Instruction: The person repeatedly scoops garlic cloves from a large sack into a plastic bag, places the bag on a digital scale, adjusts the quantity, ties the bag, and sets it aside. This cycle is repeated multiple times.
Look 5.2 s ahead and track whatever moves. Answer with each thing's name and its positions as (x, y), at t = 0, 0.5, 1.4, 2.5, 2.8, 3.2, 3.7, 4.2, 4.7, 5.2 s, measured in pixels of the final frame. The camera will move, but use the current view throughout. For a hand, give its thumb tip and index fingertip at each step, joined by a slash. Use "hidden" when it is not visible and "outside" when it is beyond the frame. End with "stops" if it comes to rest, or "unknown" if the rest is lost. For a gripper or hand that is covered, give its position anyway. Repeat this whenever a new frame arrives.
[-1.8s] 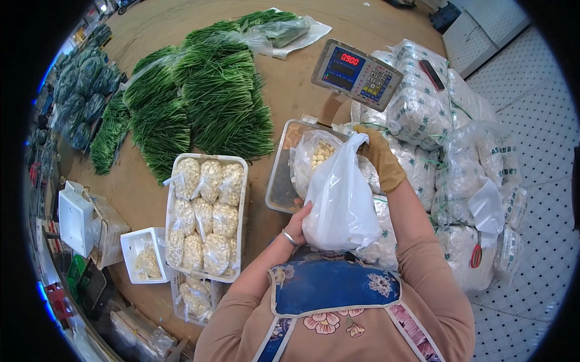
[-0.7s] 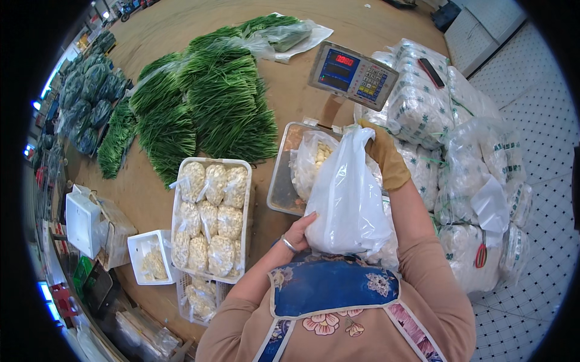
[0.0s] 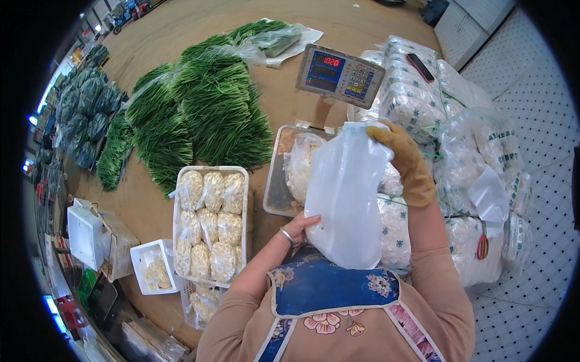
white plastic garlic sack with green print: (346, 197) (438, 197) (437, 215) stops
clear plastic bag of garlic cloves: (302, 163) (302, 163) (316, 176) (316, 174) (316, 169) (317, 169) (317, 170) (323, 166) (312, 169) (320, 169)
left hand: (320, 217)/(327, 209) (336, 199)/(337, 194) (285, 186)/(280, 190) (304, 206)/(308, 211) (299, 203)/(303, 208) (299, 203)/(301, 208) (304, 173)/(295, 166) (293, 165)/(296, 164) (288, 172)/(289, 156) (295, 173)/(295, 161)
right hand: (371, 130)/(363, 132) (472, 219)/(472, 213) (323, 209)/(333, 208) (328, 203)/(319, 216) (330, 196)/(317, 211) (330, 198)/(324, 206) (335, 174)/(351, 163) (374, 166)/(380, 159) (328, 171)/(330, 169) (335, 199)/(333, 198)

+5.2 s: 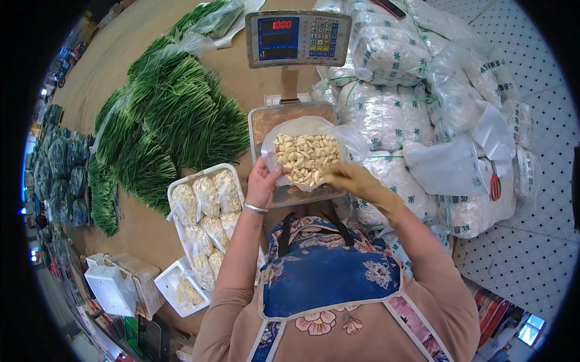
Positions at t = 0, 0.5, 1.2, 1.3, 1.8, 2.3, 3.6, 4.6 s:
clear plastic bag of garlic cloves: (307, 155) (310, 155) (303, 160) (304, 161) (311, 168) (295, 161) (299, 164) (297, 168)
left hand: (281, 166)/(277, 150) (281, 176)/(276, 167) (253, 146)/(253, 141) (265, 152)/(263, 143) (296, 163)/(294, 145) (314, 186)/(312, 148) (291, 181)/(290, 179) (265, 153)/(269, 168)
right hand: (334, 180)/(330, 177) (369, 192)/(385, 162) (348, 152)/(352, 145) (348, 160)/(349, 151) (345, 150)/(348, 126) (314, 178)/(302, 166) (314, 139)/(317, 142) (315, 122)/(316, 130)

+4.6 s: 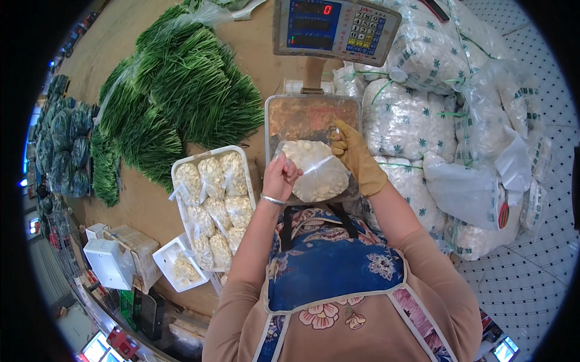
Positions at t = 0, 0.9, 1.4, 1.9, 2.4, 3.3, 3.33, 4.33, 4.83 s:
clear plastic bag of garlic cloves: (314, 170) (310, 171) (303, 166) (302, 168) (305, 167) (311, 166) (311, 166) (288, 204) (238, 215)
left hand: (281, 150)/(285, 168) (301, 163)/(296, 161) (310, 178)/(305, 173) (321, 179)/(323, 175) (301, 167)/(312, 170) (311, 192)/(310, 195) (310, 192)/(309, 195) (275, 216)/(269, 212) (236, 228)/(239, 230)
right hand: (339, 121)/(340, 130) (310, 176)/(318, 159) (311, 160)/(314, 149) (316, 182)/(315, 172) (320, 169)/(324, 166) (327, 137)/(325, 143) (327, 137)/(326, 142) (302, 198)/(296, 192) (320, 209)/(318, 203)

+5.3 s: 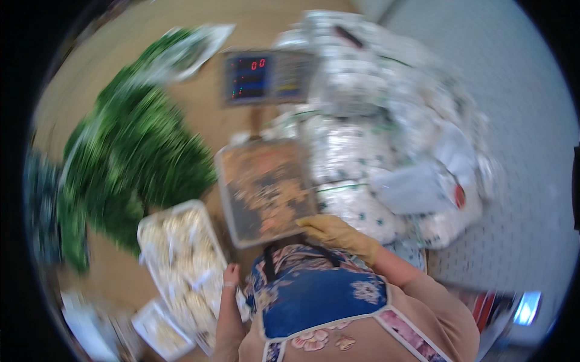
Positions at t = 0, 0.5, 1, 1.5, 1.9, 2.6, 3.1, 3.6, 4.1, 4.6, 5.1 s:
thin clear plastic bag: hidden hidden hidden (466, 151) (447, 154) (378, 144) (282, 214) (273, 216) (314, 213) (301, 208) (305, 193)
stack of flat white plastic bags: (455, 152) (456, 151) (439, 141) (467, 151) (451, 158) (433, 143) stops
left hand: (238, 266)/(238, 268) (241, 243)/(240, 246) (244, 250)/(242, 252) (411, 184)/(406, 185) (439, 157)/(435, 159) (334, 158)/(339, 139) (222, 257)/(226, 222) (211, 239)/(207, 236) (312, 220)/(306, 216) (302, 216)/(292, 222) (221, 224)/(218, 228)
right hand: (312, 231)/(309, 225) (457, 159)/(460, 155) (441, 142)/(438, 146) (466, 162)/(464, 160) (439, 173)/(455, 157) (413, 187)/(406, 180) (330, 180)/(312, 185) (315, 193)/(311, 195) (310, 212)/(307, 212) (301, 216)/(300, 211) (358, 163)/(358, 169)

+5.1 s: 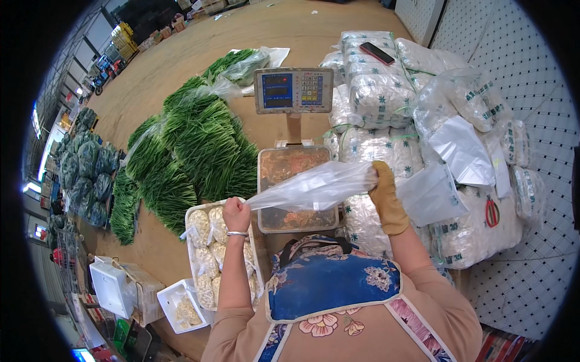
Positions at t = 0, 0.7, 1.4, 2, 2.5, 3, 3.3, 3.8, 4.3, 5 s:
white plastic garlic sack with green print: (432, 195) (432, 195) (432, 195) (432, 195) (432, 195) (432, 195) (432, 195) (432, 195) (422, 186) (283, 189)
thin clear plastic bag: (317, 186) (305, 200) (287, 199) (292, 200) (290, 205) (293, 202) (301, 202) (296, 192) stops
left hand: (246, 205)/(242, 207) (255, 181)/(256, 181) (223, 192)/(236, 184) (248, 200)/(253, 199) (296, 223)/(298, 208) (294, 221)/(298, 217) (299, 229)/(304, 221) (303, 207)/(298, 193) (327, 212)/(323, 193) (265, 206)/(280, 203)
right hand: (370, 163)/(369, 169) (352, 179)/(349, 171) (336, 194)/(332, 180) (332, 188)/(336, 172) (324, 191)/(325, 196) (317, 183)/(318, 170) (297, 202)/(299, 190) (329, 189)/(331, 175) (446, 194)/(450, 192) (331, 116)/(321, 122)

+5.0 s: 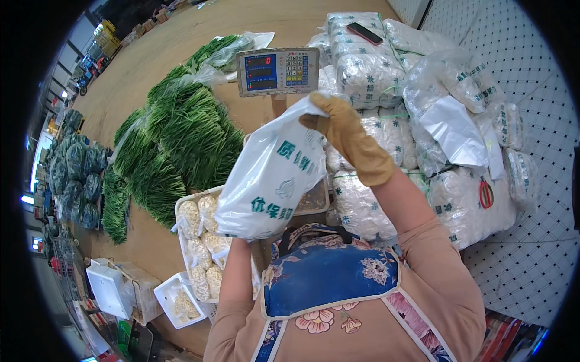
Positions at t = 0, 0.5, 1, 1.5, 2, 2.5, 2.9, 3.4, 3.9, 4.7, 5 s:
white plastic garlic sack with green print: (272, 172) (261, 172) (255, 160) (259, 148) (261, 149) (398, 208) (433, 288) (412, 283) (410, 271) stops
left hand: (254, 190)/(270, 187) (219, 200)/(228, 195) (203, 181)/(209, 175) (215, 186)/(205, 163) (213, 188)/(203, 166) (319, 222)/(330, 208) (340, 223)/(348, 215) (346, 221)/(351, 213) (364, 226)/(369, 219) (341, 229)/(342, 219) (326, 227)/(324, 217)
right hand: (320, 94)/(309, 100) (305, 132)/(300, 139) (312, 136)/(304, 142) (323, 138)/(314, 143) (329, 136)/(318, 144) (471, 227)/(462, 225) (477, 300)/(476, 295) (420, 303)/(412, 306) (391, 324)/(373, 326) (465, 176)/(470, 170) (476, 143)/(488, 141)

